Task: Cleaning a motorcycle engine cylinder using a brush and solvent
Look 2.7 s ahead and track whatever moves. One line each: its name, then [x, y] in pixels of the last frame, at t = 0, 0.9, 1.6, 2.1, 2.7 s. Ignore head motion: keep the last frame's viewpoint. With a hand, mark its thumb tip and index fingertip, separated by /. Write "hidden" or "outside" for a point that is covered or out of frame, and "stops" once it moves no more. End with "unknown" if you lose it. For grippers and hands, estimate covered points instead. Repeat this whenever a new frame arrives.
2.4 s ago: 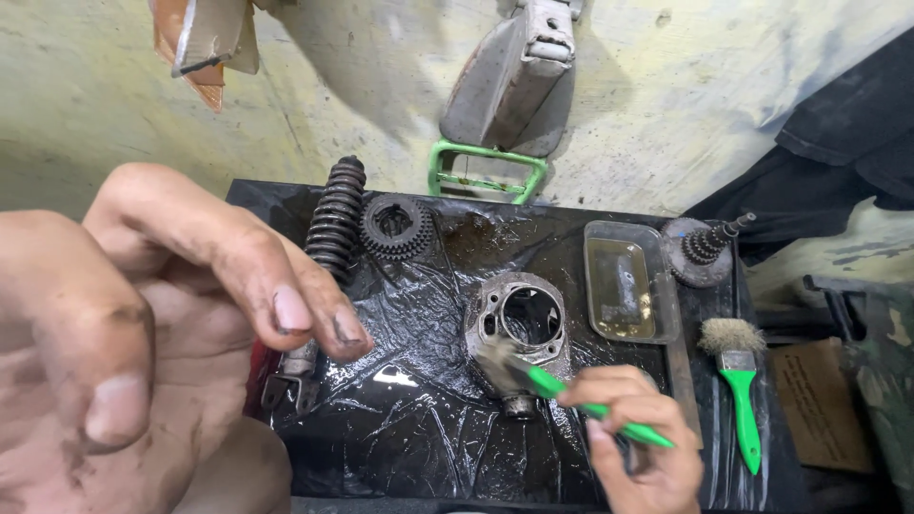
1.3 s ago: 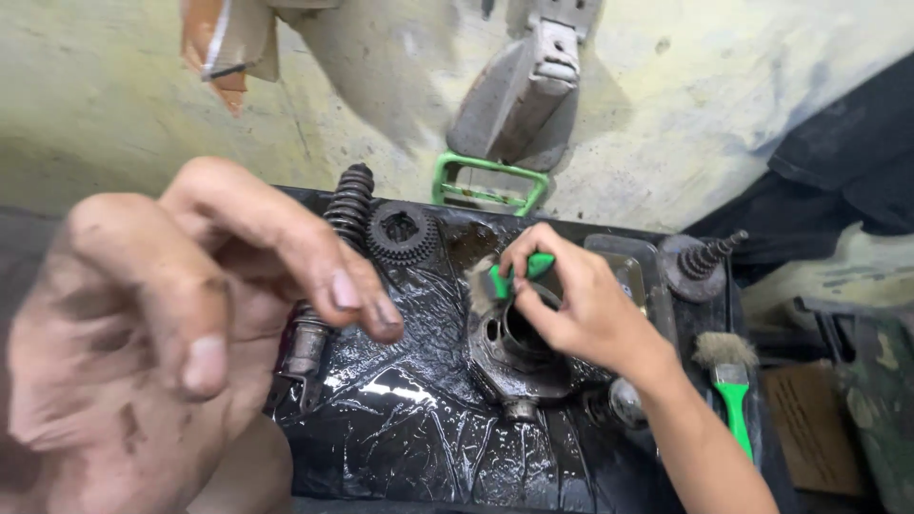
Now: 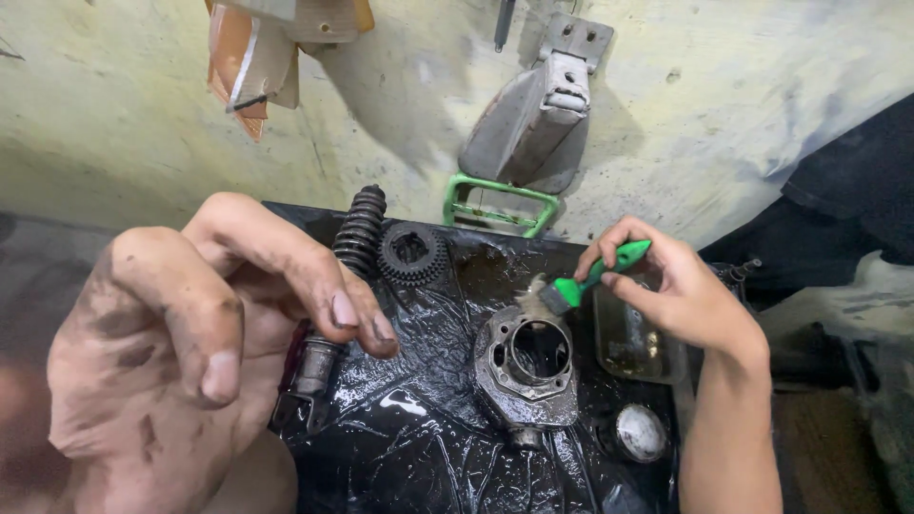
green-handled paintbrush: [583, 283] [580, 288] [604, 284] [624, 285] [621, 287]
right hand: [604, 274]/[609, 269] [608, 278]/[620, 276] [629, 269]/[641, 275] [649, 268]/[655, 265] [644, 270]/[655, 271]

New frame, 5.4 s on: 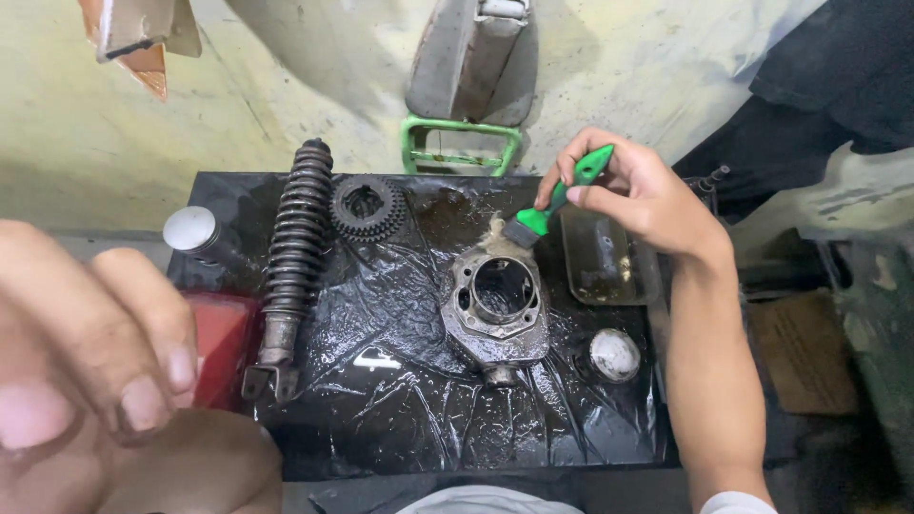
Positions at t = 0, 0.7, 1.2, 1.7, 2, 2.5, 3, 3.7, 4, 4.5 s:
green-handled paintbrush: [547, 210] [552, 223] [545, 223] [550, 212] [548, 210] [571, 219] [551, 217] [553, 219] [564, 219] [567, 208]
left hand: [101, 463]/[52, 420] [160, 428]/[84, 423] [159, 498]/[144, 491] [194, 481]/[156, 494] [184, 487]/[173, 484] [192, 493]/[190, 495] [177, 474]/[222, 471] [215, 479]/[230, 472] [160, 489]/[183, 474] [175, 498]/[207, 494]
right hand: [565, 192]/[567, 187] [566, 210]/[561, 208] [566, 206]/[562, 202] [579, 195]/[570, 190] [572, 187]/[559, 185] [588, 192]/[576, 191] [576, 196]/[560, 195] [571, 193]/[557, 194] [582, 196]/[569, 196] [591, 183]/[582, 181]

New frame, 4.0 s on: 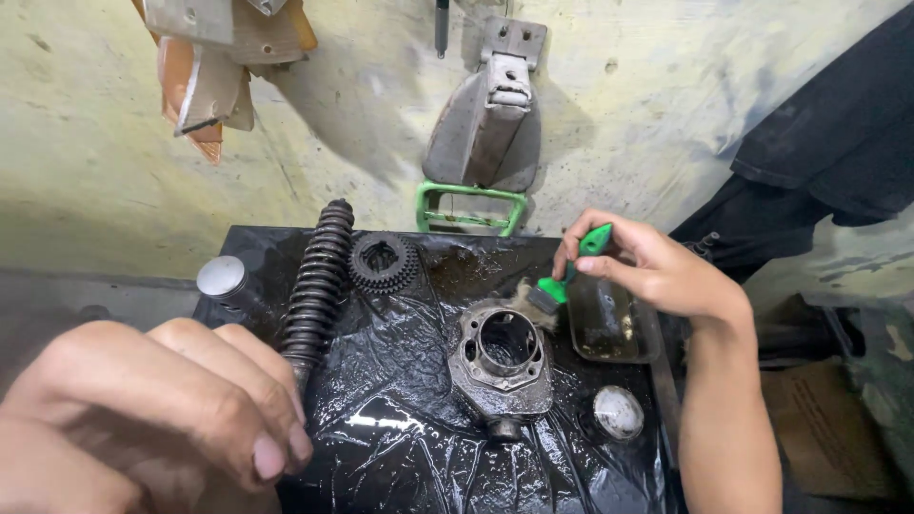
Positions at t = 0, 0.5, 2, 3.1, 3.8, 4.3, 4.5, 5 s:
green-handled paintbrush: [561, 281] [564, 272] [558, 276] [540, 275] [556, 276] [548, 277] [547, 269] [556, 280]
left hand: [211, 497]/[221, 494] [216, 511]/outside [181, 509]/outside [209, 494]/[221, 501] [213, 505]/outside [211, 512]/outside outside [226, 508]/outside

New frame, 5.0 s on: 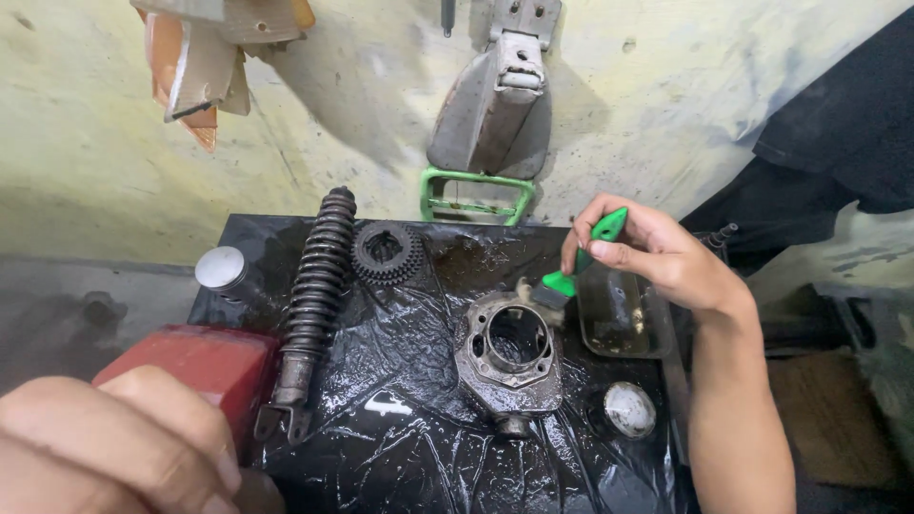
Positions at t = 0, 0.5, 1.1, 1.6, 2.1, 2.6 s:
green-handled paintbrush: [570, 273] [552, 263] [569, 273] [550, 269] [566, 277] [558, 249]
right hand: [592, 249]/[582, 247] [581, 243]/[572, 242] [588, 245]/[581, 244] [575, 248]/[563, 247] [590, 263]/[577, 269] [596, 229]/[596, 224]

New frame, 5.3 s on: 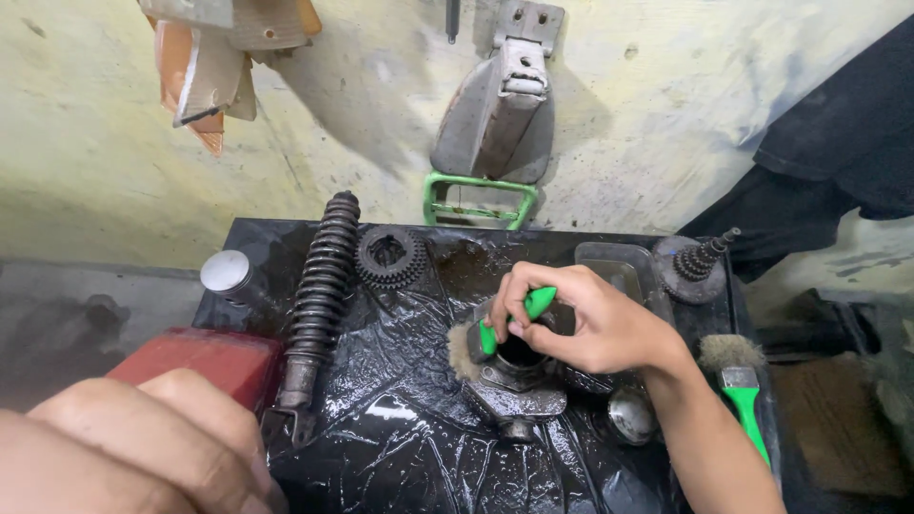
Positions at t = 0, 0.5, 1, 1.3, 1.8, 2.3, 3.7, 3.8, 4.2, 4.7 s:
green-handled paintbrush: [498, 328] [490, 363] [530, 466] [544, 478] [642, 488] [601, 489] [421, 383] [424, 413] [435, 392] [443, 319]
right hand: [515, 325]/[526, 332] [504, 370]/[502, 377] outside/[546, 506] outside outside outside [414, 388]/[417, 372] [406, 406]/[415, 385] [410, 379]/[419, 360] [432, 308]/[438, 302]

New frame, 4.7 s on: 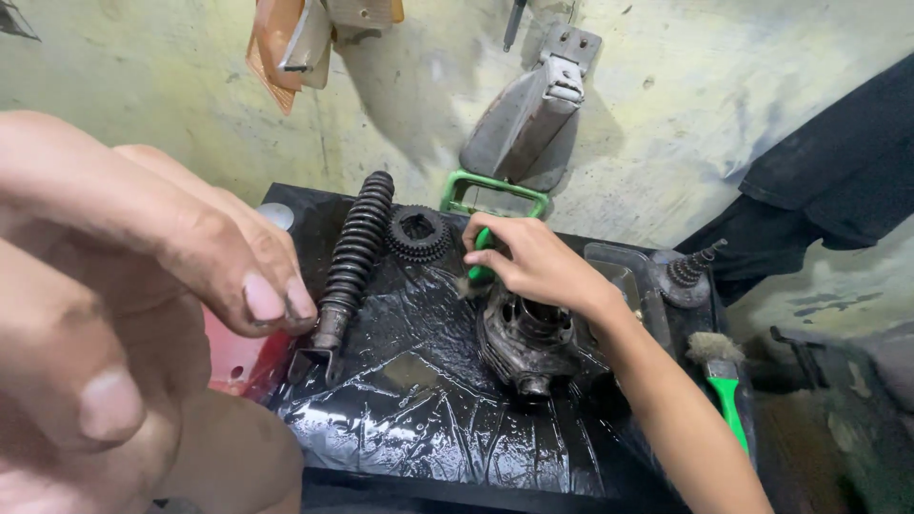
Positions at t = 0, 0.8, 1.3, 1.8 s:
green-handled paintbrush: [476, 267] [492, 261] [518, 251] [565, 239]
left hand: [44, 446]/[137, 419] [163, 349]/[240, 329] [277, 295]/[326, 281] [374, 354]/[355, 293]
right hand: [467, 256]/[473, 252] [493, 238]/[497, 233] [532, 232]/[534, 230] [580, 214]/[585, 206]

